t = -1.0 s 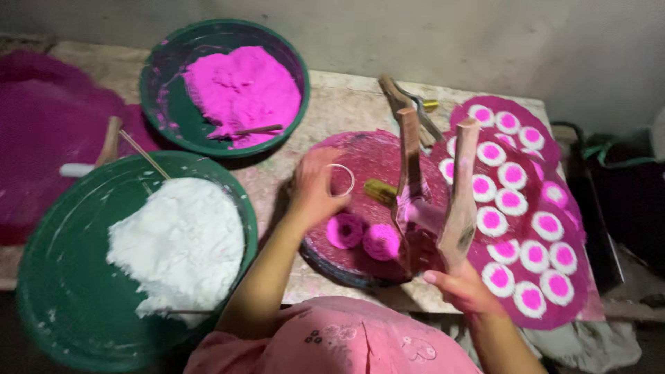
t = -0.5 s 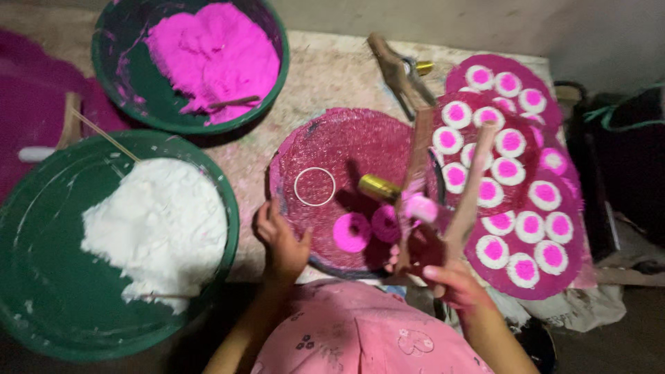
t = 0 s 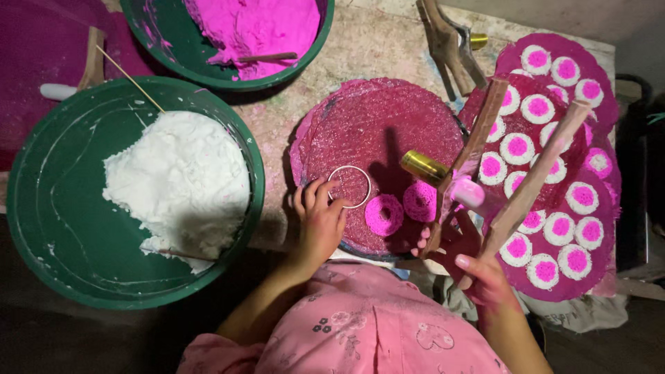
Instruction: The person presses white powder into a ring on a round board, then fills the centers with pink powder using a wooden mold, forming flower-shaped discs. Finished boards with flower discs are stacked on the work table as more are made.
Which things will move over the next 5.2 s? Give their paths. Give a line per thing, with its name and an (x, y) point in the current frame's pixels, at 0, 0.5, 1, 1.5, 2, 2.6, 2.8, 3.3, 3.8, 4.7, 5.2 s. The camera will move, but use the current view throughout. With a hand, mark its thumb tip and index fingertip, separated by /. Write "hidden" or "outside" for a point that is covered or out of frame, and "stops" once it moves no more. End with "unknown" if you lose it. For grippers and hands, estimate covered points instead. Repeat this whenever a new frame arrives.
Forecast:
wooden dough press with brass nozzle and pink stains: (481, 197) (387, 216) (383, 175) (367, 172) (362, 159) (451, 166) (502, 173) (527, 188) (538, 198) (494, 199) (390, 183)
thin white ring: (349, 187) (348, 190) (348, 190) (348, 190) (348, 190) (348, 190) (350, 188) (351, 187) (351, 138) (357, 188) (353, 192)
left hand: (346, 211)/(348, 205) (291, 147)/(343, 121) (297, 135)/(305, 116) (279, 127)/(293, 124) (282, 101)/(293, 105) (346, 157)/(348, 127) (355, 216)/(338, 152) (356, 209)/(342, 153) (311, 158)/(295, 133) (359, 210)/(359, 196) (294, 118)/(323, 130)
right hand: (459, 261)/(442, 217) (443, 230)/(400, 245) (428, 177)/(416, 213) (396, 177)/(406, 220) (390, 176)/(392, 187) (490, 186)/(465, 201) (547, 210)/(488, 197) (568, 234)/(496, 218) (574, 250)/(502, 226) (522, 243)/(467, 220) (425, 195)/(422, 226)

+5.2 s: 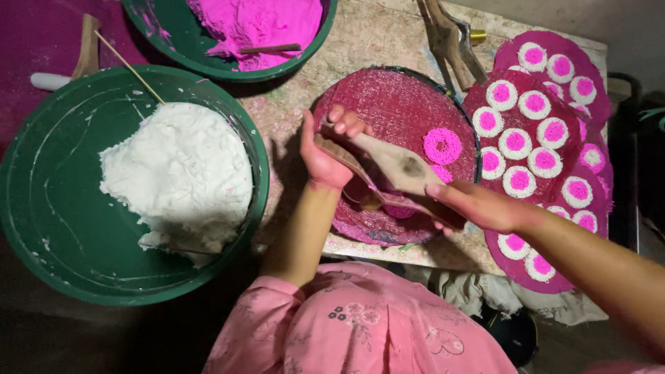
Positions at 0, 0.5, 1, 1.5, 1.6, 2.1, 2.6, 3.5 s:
wooden dough press with brass nozzle and pink stains: (398, 175) (380, 168) (370, 157) (454, 151) (481, 149) (509, 153) (427, 136) (369, 109)
thin white ring: (359, 187) (359, 187) (359, 187) (359, 187) (362, 179) (355, 135) stops
left hand: (302, 108)/(332, 121) (292, 117)/(315, 131) (285, 95)/(307, 113) (360, 162)/(357, 131) (364, 195)/(356, 141) (359, 162)/(342, 105) (350, 106)/(345, 81) (298, 59)/(306, 78)
right hand: (432, 186)/(428, 219) (406, 181)/(414, 202) (392, 175)/(395, 172) (487, 173)/(470, 196) (515, 178)/(480, 198) (543, 188)/(486, 182) (458, 154)/(437, 186) (395, 114)/(410, 131)

